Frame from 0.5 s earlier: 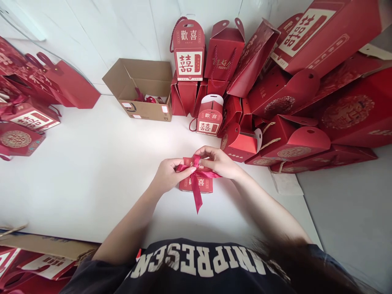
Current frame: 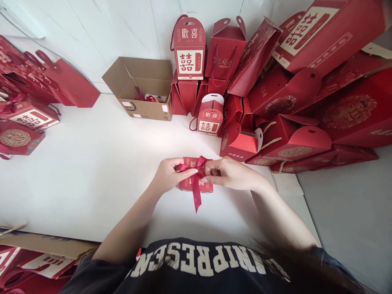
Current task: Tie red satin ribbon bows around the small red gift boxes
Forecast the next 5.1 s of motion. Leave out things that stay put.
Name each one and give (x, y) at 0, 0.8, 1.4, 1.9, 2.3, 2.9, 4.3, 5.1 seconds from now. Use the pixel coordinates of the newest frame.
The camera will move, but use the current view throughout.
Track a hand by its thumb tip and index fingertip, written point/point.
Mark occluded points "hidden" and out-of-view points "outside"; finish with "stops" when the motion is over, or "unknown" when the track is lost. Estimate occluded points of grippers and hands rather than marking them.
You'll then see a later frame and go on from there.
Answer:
red satin ribbon: (196, 173) (196, 173) (195, 174) (195, 174) (192, 173) (193, 175) (190, 175) (187, 172)
left hand: (196, 170)/(185, 175) (187, 160)/(177, 173) (189, 163)/(176, 174) (190, 163)/(176, 174) (188, 163)/(173, 172) (194, 173)/(190, 168) (185, 166)/(171, 174) (183, 165)/(167, 173)
right hand: (205, 180)/(215, 180) (232, 173)/(233, 178) (195, 173)/(195, 172) (196, 173)/(197, 175) (205, 156)/(199, 156) (201, 164)/(205, 171) (202, 168)/(199, 163) (204, 164)/(205, 160)

